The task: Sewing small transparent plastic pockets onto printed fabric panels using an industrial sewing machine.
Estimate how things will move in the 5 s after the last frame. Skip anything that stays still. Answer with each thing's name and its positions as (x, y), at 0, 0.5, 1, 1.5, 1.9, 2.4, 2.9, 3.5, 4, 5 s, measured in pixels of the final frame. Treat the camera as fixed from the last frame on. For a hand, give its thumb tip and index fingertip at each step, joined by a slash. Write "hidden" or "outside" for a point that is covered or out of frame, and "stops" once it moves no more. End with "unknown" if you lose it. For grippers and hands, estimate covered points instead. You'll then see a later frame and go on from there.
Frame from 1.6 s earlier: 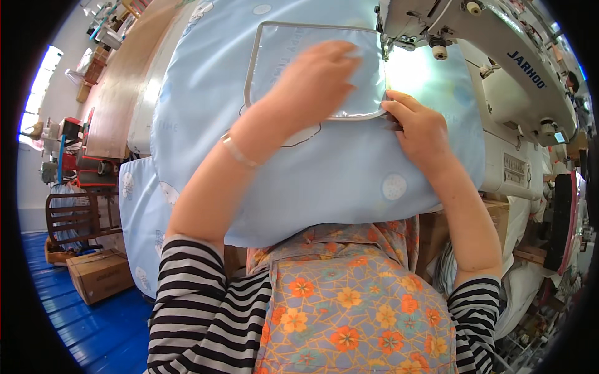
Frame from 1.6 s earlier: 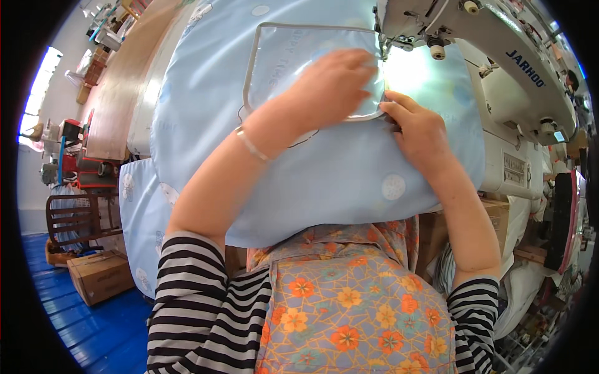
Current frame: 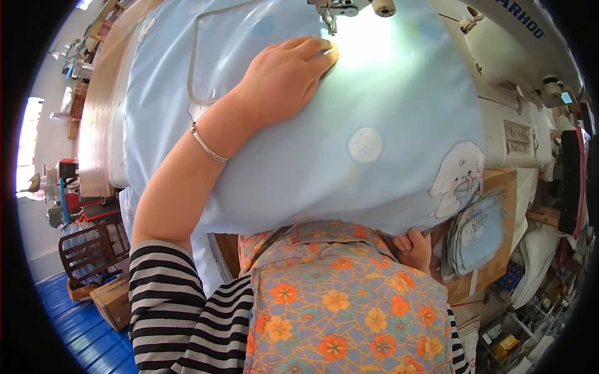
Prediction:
light blue printed fabric panel: (314, 108) (302, 105) (305, 110) (304, 118) (305, 112) (308, 120) (308, 127) (312, 128) (321, 105) (311, 105)
clear plastic pocket with grey trim: (257, 49) (251, 36) (249, 63) (248, 61) (248, 55) (259, 74) (265, 71) (260, 62) (263, 51) (249, 46)
small dark thread snips: (423, 233) (466, 219) (500, 165) (462, 199) (422, 227) (510, 162) (516, 173) (432, 227) (449, 231) hidden
left hand: (315, 70)/(334, 59) (308, 55)/(328, 44) (312, 56)/(329, 45) (319, 55)/(328, 44) (320, 52)/(329, 40) (329, 63)/(329, 43) (330, 75)/(333, 54) (328, 85)/(335, 64) (319, 80)/(331, 62) (308, 65)/(323, 53)
right hand: (407, 231)/(414, 228) (446, 207)/(456, 195) (484, 156)/(505, 142) (488, 143)/(504, 125) (398, 229)/(409, 222) (489, 156)/(489, 151) (496, 169)/(498, 153) (441, 211)/(434, 215) (440, 213)/(447, 210) (486, 149)/(497, 136)

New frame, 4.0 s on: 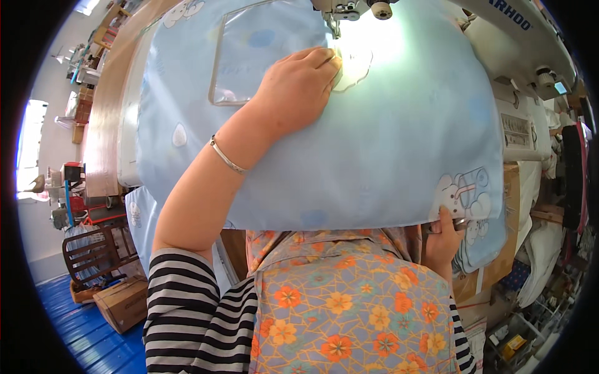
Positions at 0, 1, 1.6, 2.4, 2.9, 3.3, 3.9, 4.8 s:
light blue printed fabric panel: (328, 103) (318, 102) (303, 103) (309, 126) (293, 120) (292, 115) (292, 93) (268, 79)
clear plastic pocket with grey trim: (273, 51) (260, 46) (256, 45) (268, 77) (264, 73) (266, 71) (263, 43) (257, 22)
small dark thread snips: (454, 223) hidden hidden hidden (365, 122) (367, 119) (362, 95) (309, 80)
left hand: (325, 78)/(337, 62) (315, 65)/(328, 54) (311, 53)/(329, 46) (346, 79)/(339, 60) (264, 131)/(269, 107) (194, 140)/(206, 123) (193, 104)/(203, 92) (198, 81)/(196, 68)
right hand: (444, 206)/(450, 202) (484, 140)/(494, 128) (402, 190)/(399, 184) (477, 83)/(471, 74) (364, 109)/(352, 103) (367, 108)/(355, 102) (364, 86)/(350, 75) (424, 66)/(412, 54)

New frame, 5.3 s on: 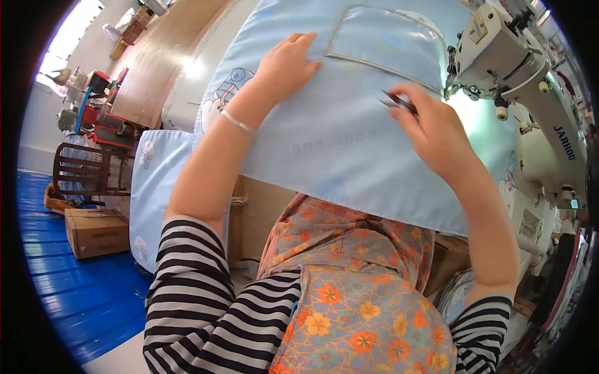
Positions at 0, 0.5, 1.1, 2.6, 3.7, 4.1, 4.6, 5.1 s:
light blue printed fabric panel: (360, 89) (374, 100) (377, 58) hidden hidden hidden hidden hidden
clear plastic pocket with grey trim: (388, 45) (398, 41) (400, 18) hidden hidden hidden hidden hidden
light blue printed fabric panel: (164, 192) (164, 192) (164, 192) (165, 206) (394, 162) (436, 151) (406, 145) (408, 122)
small dark thread snips: (400, 103) (348, 61) (496, 211) (510, 201) (408, 188) hidden hidden hidden
left hand: (313, 60)/(312, 46) (319, 49)/(319, 49) (394, 159)/(397, 150) (173, 193)/(177, 192) (424, 106)/(436, 95) (350, 78)/(356, 62) (213, 72)/(201, 61) (236, 44)/(226, 32)
right hand: (399, 111)/(400, 98) (345, 66)/(355, 62) (487, 200)/(487, 195) (505, 192)/(508, 184) (415, 182)/(410, 161) (474, 227)/(472, 215) (489, 252)/(490, 242) (494, 238)/(495, 229)

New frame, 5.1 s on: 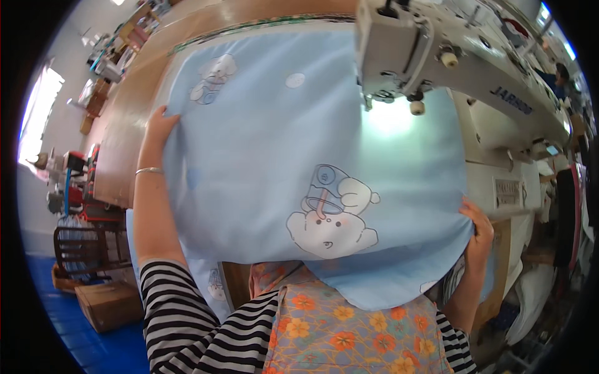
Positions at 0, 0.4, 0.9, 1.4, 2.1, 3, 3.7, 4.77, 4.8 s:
light blue printed fabric panel: (314, 154) (323, 155) (324, 150) (300, 145) (309, 158) (348, 185) (359, 186) (312, 201) (311, 200)
clear plastic pocket with grey trim: (482, 269) (482, 269) (482, 269) (482, 269) (482, 269) (482, 269) (473, 274) (308, 235) (305, 232)
left hand: (174, 117)/(164, 107) (171, 108)/(165, 101) (279, 64)/(276, 50) (351, 51)/(341, 39) (168, 216)/(158, 207) (333, 151)/(334, 118) (346, 158)/(354, 132) (292, 165)/(285, 136) (319, 167)/(315, 138)
right hand: (465, 219)/(463, 209) (460, 215)/(459, 203) (463, 214)/(462, 203) (467, 218)/(466, 208) (443, 250)/(443, 240) (428, 244)/(429, 242) (452, 276)/(453, 275) (370, 225)/(357, 208) (365, 226)/(352, 209)

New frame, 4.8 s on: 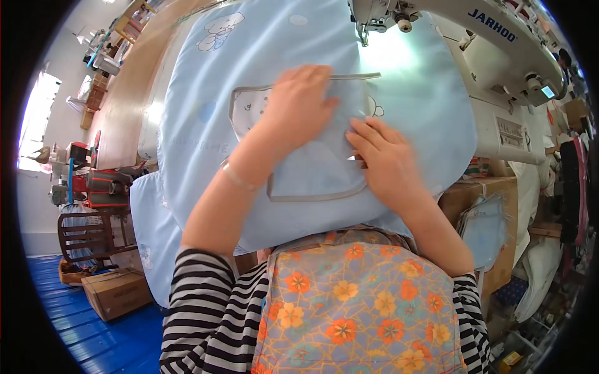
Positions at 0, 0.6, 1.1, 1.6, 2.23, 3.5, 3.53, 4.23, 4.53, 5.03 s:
light blue printed fabric panel: (314, 126) (313, 120) (313, 120) (313, 120) (317, 110) (317, 125) (316, 122) (302, 107) (307, 106) (321, 105)
clear plastic pocket with grey trim: (307, 137) (311, 152) (320, 174) (306, 126) (307, 95) (306, 83) (306, 81) (298, 60) (308, 61) (307, 62)
small dark thread snips: (357, 158) (384, 137) (411, 117) (390, 57) (373, 68) (375, 104) (375, 102) (379, 115) (382, 114) (371, 116)
left hand: (320, 95)/(315, 69) (356, 87)/(352, 86) (366, 105)/(366, 103) (299, 74)/(303, 66) (362, 76)/(361, 58) (154, 178)/(152, 174) (154, 180)/(155, 176) (254, 110)/(259, 103) (289, 88)/(282, 81) (355, 103)/(366, 79)
right hand: (370, 154)/(355, 134) (378, 133)/(366, 116) (385, 110)/(382, 103) (374, 68)/(378, 70) (380, 67)/(368, 56) (385, 99)/(371, 86) (385, 98)/(372, 85) (382, 111)/(370, 98) (384, 110)/(373, 98) (377, 114)/(368, 100)

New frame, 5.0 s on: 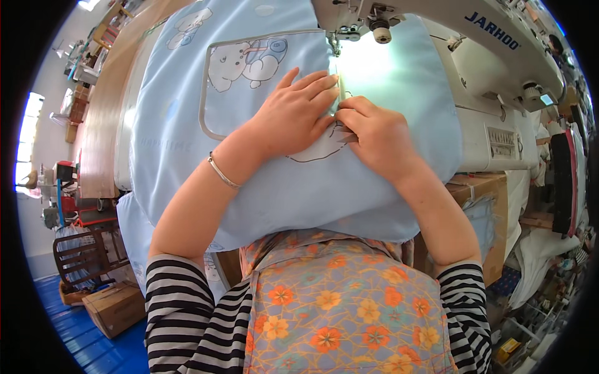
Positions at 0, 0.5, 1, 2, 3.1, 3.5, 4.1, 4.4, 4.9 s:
light blue printed fabric panel: (290, 126) (286, 126) (291, 119) (301, 121) (304, 128) (307, 135) stops
clear plastic pocket with grey trim: (270, 84) (265, 85) (269, 74) (257, 64) (260, 71) (269, 89) (272, 81) (273, 72) (275, 68)
small dark thread snips: (346, 134) (406, 184) (440, 217) (488, 189) (420, 227) (493, 168) (496, 172) (495, 179) (427, 253)
left hand: (328, 119)/(340, 91) (326, 116)/(344, 97) (320, 104)/(341, 90) (317, 77)/(332, 66) (318, 70)/(330, 62) (329, 77)/(335, 65) (332, 83)/(335, 68) (336, 90)/(336, 71) (331, 105)/(338, 80)
right hand: (354, 131)/(342, 116) (450, 192)/(459, 183) (421, 214)/(423, 204) (471, 169)/(487, 164) (396, 230)/(397, 224) (473, 166)/(470, 158) (478, 173)/(479, 151) (481, 172)/(486, 154) (441, 227)/(435, 233)

